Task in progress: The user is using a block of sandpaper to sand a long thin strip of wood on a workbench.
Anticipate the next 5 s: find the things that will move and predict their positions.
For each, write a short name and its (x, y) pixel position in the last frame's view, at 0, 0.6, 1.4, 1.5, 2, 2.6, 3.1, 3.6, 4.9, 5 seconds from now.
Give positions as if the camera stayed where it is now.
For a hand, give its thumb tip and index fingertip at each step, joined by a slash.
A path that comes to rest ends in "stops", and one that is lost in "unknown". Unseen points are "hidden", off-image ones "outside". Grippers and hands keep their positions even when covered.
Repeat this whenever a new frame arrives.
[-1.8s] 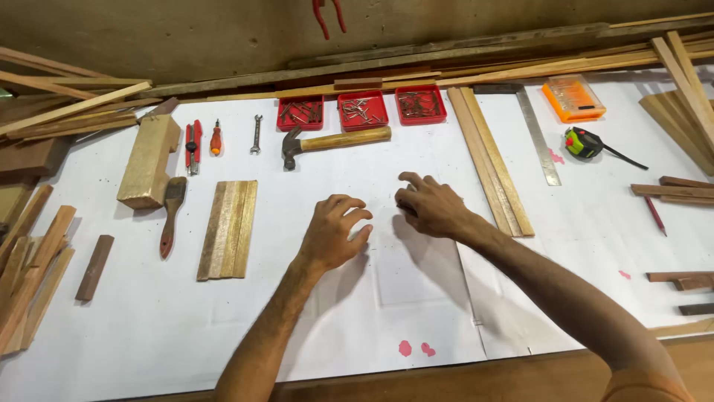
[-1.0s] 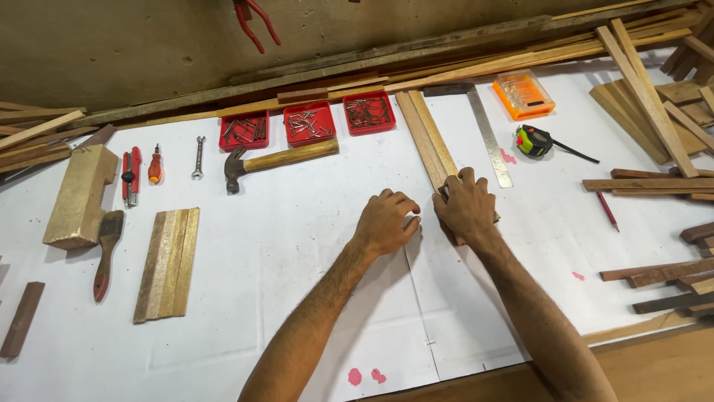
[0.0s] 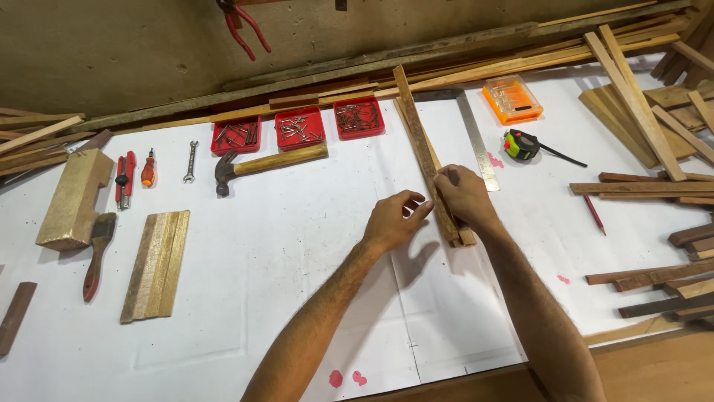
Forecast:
long thin wooden strip: (425, 156) (415, 139) (423, 161) (425, 175) (360, 226) (333, 252) (342, 248) (339, 251) (324, 251) (322, 251)
sandpaper block: hidden (437, 206) (437, 207) (445, 207) (491, 215) (379, 242) (413, 233) (418, 233) (338, 246) (319, 249)
left hand: (432, 207)/(422, 204) (417, 201)/(416, 202) (355, 222)/(348, 214) (352, 226)/(344, 216) (286, 258)/(283, 248) (316, 271)/(315, 259) (367, 275)/(370, 248) (387, 287)/(375, 243) (259, 266)/(259, 264) (256, 266)/(256, 263)
right hand: (439, 177)/(441, 176) (422, 176)/(420, 181) (427, 174)/(428, 163) (436, 169)/(432, 164) (473, 185)/(485, 176) (368, 264)/(378, 241) (412, 259)/(408, 236) (410, 252)/(413, 233) (343, 270)/(336, 251) (326, 274)/(317, 254)

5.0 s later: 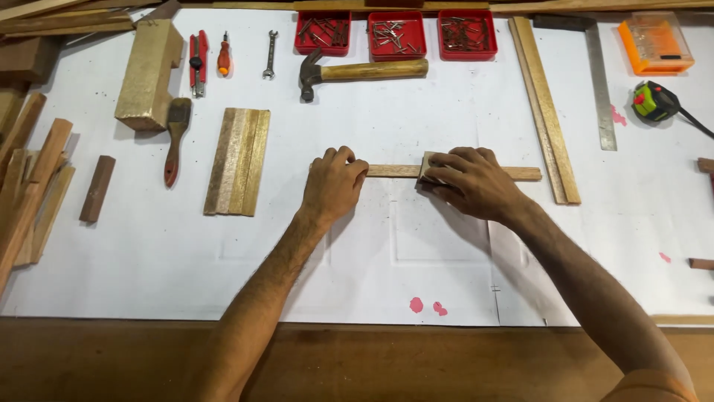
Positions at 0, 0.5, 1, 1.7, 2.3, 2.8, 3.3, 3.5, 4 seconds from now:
long thin wooden strip: (428, 172) (392, 175) (374, 178) stops
sandpaper block: (432, 169) (372, 170) (314, 176) (282, 173) (279, 174) (286, 173) (281, 174) (281, 172) (292, 174)
left hand: (363, 175)/(361, 172) (311, 179)/(313, 178) (282, 182)/(286, 173) (267, 178)/(268, 167) (265, 176)/(269, 167) (262, 177)/(263, 167) (268, 184)/(268, 175) (270, 186)/(270, 181) (268, 186)/(267, 183)
right hand: (434, 196)/(427, 174) (381, 196)/(370, 176) (323, 199)/(313, 183) (291, 196)/(282, 181) (288, 197)/(279, 182) (297, 195)/(289, 183) (296, 195)/(286, 184) (292, 194)/(281, 183) (302, 194)/(295, 185)

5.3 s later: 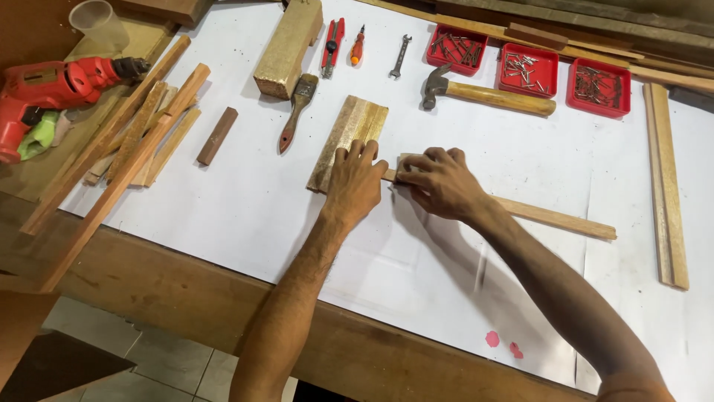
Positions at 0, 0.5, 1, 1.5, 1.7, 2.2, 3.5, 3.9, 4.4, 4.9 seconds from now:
long thin wooden strip: (485, 201) (488, 200) (494, 201) (527, 211) (524, 211) (533, 216) (520, 203) (523, 205) (521, 204) (514, 203)
sandpaper block: (407, 170) (420, 175) (492, 193) (525, 203) (555, 213) (629, 232) (550, 198) (600, 214) (648, 230) (553, 200)
left hand: (374, 175)/(379, 172) (373, 174)/(377, 173) (378, 176)/(382, 175) (510, 213)/(510, 204) (507, 214)/(504, 214) (508, 209)/(509, 210) (505, 201)/(504, 197) (500, 200)/(507, 194) (500, 201)/(506, 195) (497, 199)/(501, 195)
right hand: (405, 193)/(399, 181) (421, 199)/(413, 186) (487, 220)/(482, 205) (515, 229)/(511, 216) (545, 238)/(546, 218) (618, 256)/(616, 238) (538, 222)/(537, 201) (588, 242)/(587, 218) (633, 256)/(631, 237) (540, 227)/(538, 207)

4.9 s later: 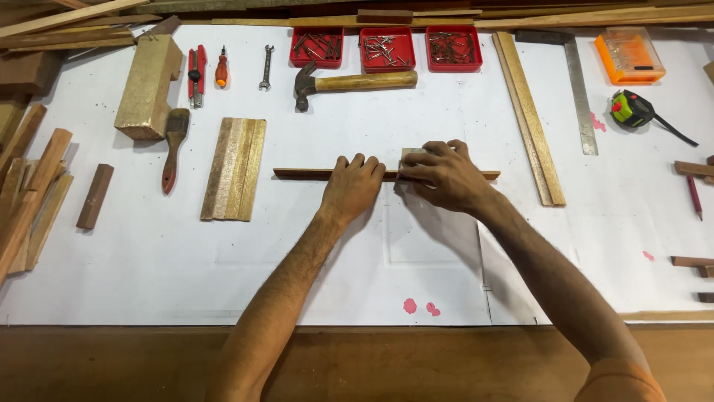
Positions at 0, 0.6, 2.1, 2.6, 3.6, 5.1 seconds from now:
long thin wooden strip: (387, 175) (370, 177) (367, 182) (365, 180) (384, 176) (411, 166)
sandpaper block: (412, 163) (370, 165) (278, 163) (283, 163) (359, 163) (432, 151)
left hand: (371, 176)/(374, 171) (285, 178)/(283, 171) (270, 180)/(257, 135) (276, 179)/(260, 135) (296, 178)/(307, 164) (367, 164)/(365, 167)
right hand: (410, 190)/(402, 173) (373, 191)/(362, 176) (285, 189)/(270, 180) (288, 189)/(276, 179) (356, 189)/(345, 171) (427, 176)/(424, 157)

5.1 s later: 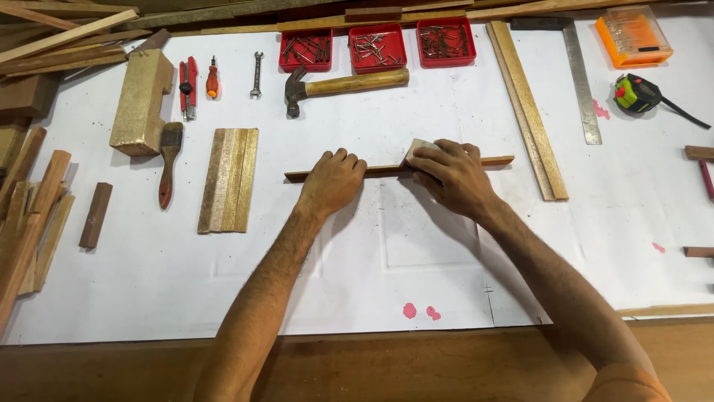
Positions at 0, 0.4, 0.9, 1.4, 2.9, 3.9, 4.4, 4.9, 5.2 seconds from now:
long thin wooden strip: (399, 170) (405, 168) (406, 169) (407, 170) (385, 155) (383, 156) (377, 157) (377, 156) (384, 157)
sandpaper block: (419, 155) (427, 154) (495, 146) (474, 150) (453, 145) (495, 146) (436, 140) (460, 144) (509, 151)
left hand: (354, 170)/(353, 173) (397, 169)/(400, 160) (392, 167)/(392, 173) (397, 163)/(395, 170) (370, 154)/(372, 158) (376, 166)/(417, 150) (382, 166)/(415, 151) (384, 164)/(417, 152) (394, 166)/(422, 156)
right hand: (415, 181)/(411, 162) (419, 180)/(416, 161) (485, 171)/(484, 154) (464, 176)/(462, 157) (448, 172)/(441, 156) (495, 174)/(483, 163) (431, 168)/(421, 156) (455, 174)/(445, 163) (505, 182)/(492, 170)

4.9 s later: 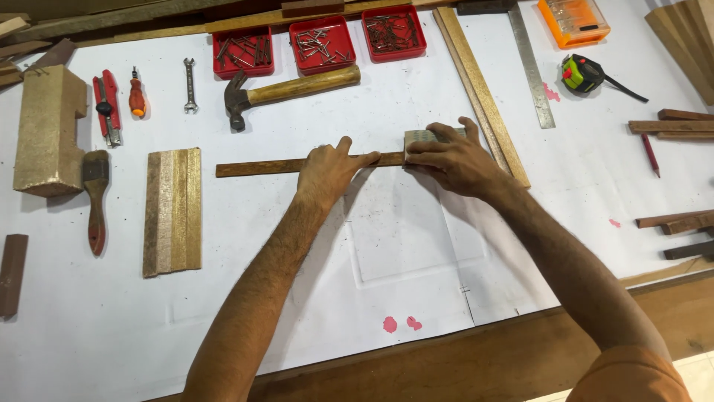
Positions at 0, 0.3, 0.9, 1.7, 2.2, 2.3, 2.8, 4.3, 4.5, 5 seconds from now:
sandpaper block: (419, 144) (467, 146) (385, 146) (458, 143) (392, 135) (376, 135) (442, 136) (456, 138) (421, 142) (388, 140)
left hand: (344, 171)/(377, 155) (355, 173)/(382, 158) (345, 178)/(366, 152) (346, 195)/(374, 166) (343, 194)/(373, 165) (348, 193)/(371, 168) (360, 194)/(369, 165) (354, 211)/(378, 167) (351, 213)/(378, 166) (350, 215)/(375, 170)
right hand: (418, 175)/(406, 164) (466, 177)/(452, 167) (384, 176)/(371, 166) (452, 171)/(443, 158) (389, 166)/(381, 155) (376, 167)/(365, 153) (440, 164)/(428, 151) (445, 165)/(441, 147) (412, 168)/(407, 153) (383, 167)/(375, 151)

